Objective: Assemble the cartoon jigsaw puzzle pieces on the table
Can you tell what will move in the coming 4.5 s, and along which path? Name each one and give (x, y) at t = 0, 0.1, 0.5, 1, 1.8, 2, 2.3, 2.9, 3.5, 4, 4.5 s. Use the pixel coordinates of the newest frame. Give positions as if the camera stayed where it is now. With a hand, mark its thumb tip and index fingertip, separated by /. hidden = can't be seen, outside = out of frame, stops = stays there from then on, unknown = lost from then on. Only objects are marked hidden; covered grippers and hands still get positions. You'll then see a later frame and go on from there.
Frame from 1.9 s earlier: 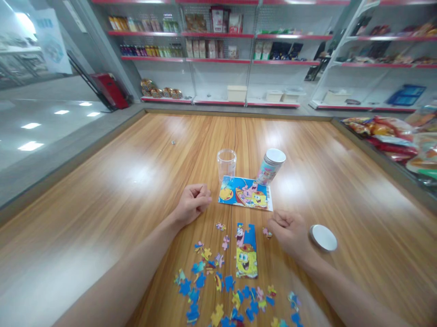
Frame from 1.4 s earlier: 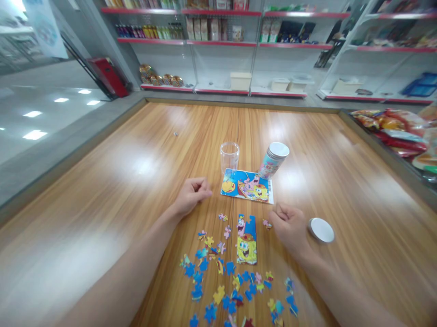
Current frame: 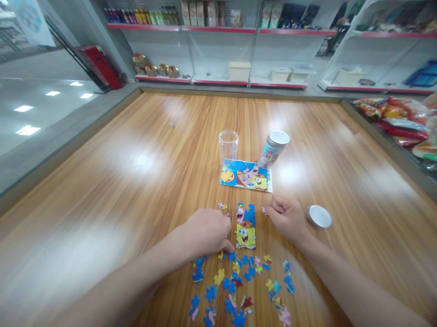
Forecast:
left hand: (231, 250)/(217, 237) (231, 248)/(217, 239) (234, 271)/(220, 257) (229, 279)/(216, 264) (228, 280)/(226, 289) (228, 283)/(224, 289) (239, 309)/(227, 296) (240, 227)/(230, 233) (220, 187)/(207, 194) stops

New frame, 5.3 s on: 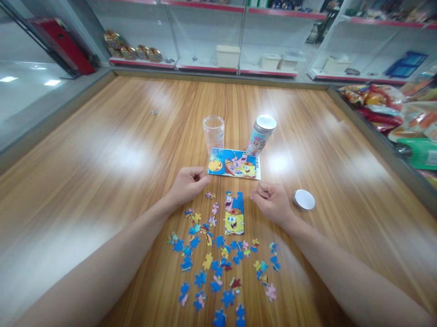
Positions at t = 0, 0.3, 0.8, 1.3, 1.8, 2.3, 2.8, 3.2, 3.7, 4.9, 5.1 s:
green and yellow puzzle piece: (173, 238) (173, 238) (173, 238) (173, 238) (173, 238) (173, 238) (173, 238) (173, 239) (175, 236) (177, 228) (177, 228)
left hand: (209, 179)/(196, 186) (210, 179)/(196, 185) (210, 179)/(198, 185) (210, 179)/(198, 185) (210, 179)/(198, 185) (210, 178)/(197, 184) (210, 181)/(195, 186) (172, 232)/(157, 227) (176, 233)/(160, 232) (202, 205)/(178, 211) (209, 182)/(188, 194)
right hand: (254, 195)/(271, 198) (255, 194)/(272, 198) (249, 204)/(264, 211) (222, 280)/(222, 279) (220, 285)/(216, 283) (228, 273)/(217, 272) (231, 259)/(220, 261) (243, 235)/(233, 233) (240, 234)/(232, 233) (240, 231)/(232, 231) (254, 197)/(249, 196)

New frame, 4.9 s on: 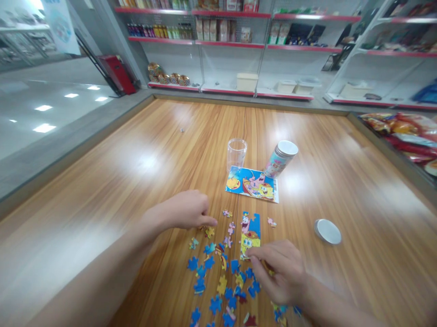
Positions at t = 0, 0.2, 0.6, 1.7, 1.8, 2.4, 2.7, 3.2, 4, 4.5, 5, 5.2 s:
blue and white patterned puzzle piece: (294, 283) (294, 283) (294, 283) (292, 284) (288, 277) (281, 254) (281, 252) (281, 252) (281, 252) (281, 252) (280, 246) (280, 246)
left hand: (219, 222)/(195, 225) (226, 199)/(205, 209) (219, 195)/(202, 201) stops
right hand: (258, 258)/(250, 256) (273, 221)/(267, 219) (275, 213)/(269, 215) (291, 280)/(315, 276) (289, 275)/(315, 276) (287, 254)/(303, 268) (290, 256)/(305, 270) (287, 256)/(303, 267) (300, 264)/(300, 259) (293, 259)/(300, 256) (291, 261)/(296, 252) (297, 297)/(307, 279)

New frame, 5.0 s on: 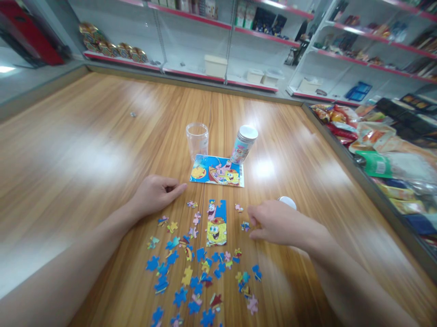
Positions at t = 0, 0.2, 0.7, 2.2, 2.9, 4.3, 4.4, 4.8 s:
blue edge puzzle piece: (257, 272) (257, 272) (258, 262) (258, 262) (258, 262) (250, 250) hidden hidden
yellow, red and blue puzzle piece: (238, 252) (238, 252) (238, 252) (237, 246) (236, 240) stops
right hand: (254, 237)/(259, 229) (259, 266)/(267, 249) (252, 230)/(256, 222) (242, 243)/(238, 233) (248, 230)/(244, 223) (247, 237)/(251, 234) (237, 245)/(246, 239) (235, 251)/(248, 241)

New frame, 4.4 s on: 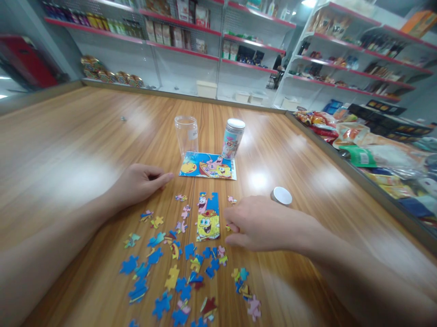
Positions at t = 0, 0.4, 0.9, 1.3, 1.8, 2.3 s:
small pink puzzle piece: (221, 251) (228, 246) (228, 245) (228, 245) hidden hidden
small yellow puzzle piece: (223, 260) (230, 253) (230, 254) (230, 254) hidden hidden
right hand: (233, 238)/(242, 231) (231, 245)/(245, 234) (243, 266)/(253, 247) (244, 289)/(251, 260) (217, 249)/(234, 247) (213, 246)/(234, 246)

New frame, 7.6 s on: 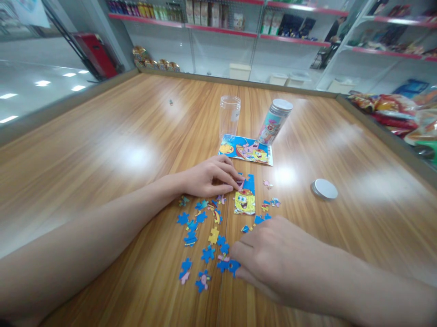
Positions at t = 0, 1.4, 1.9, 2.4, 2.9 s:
solid blue puzzle piece: (234, 267) (240, 258) (238, 218) (249, 176) (262, 173)
left hand: (232, 190)/(243, 193) (230, 180)/(237, 182) (231, 187)/(240, 189) stops
right hand: (242, 267)/(250, 269) (248, 257)/(253, 259) (245, 217)/(241, 220) (251, 175)/(249, 175) (264, 171)/(264, 171)

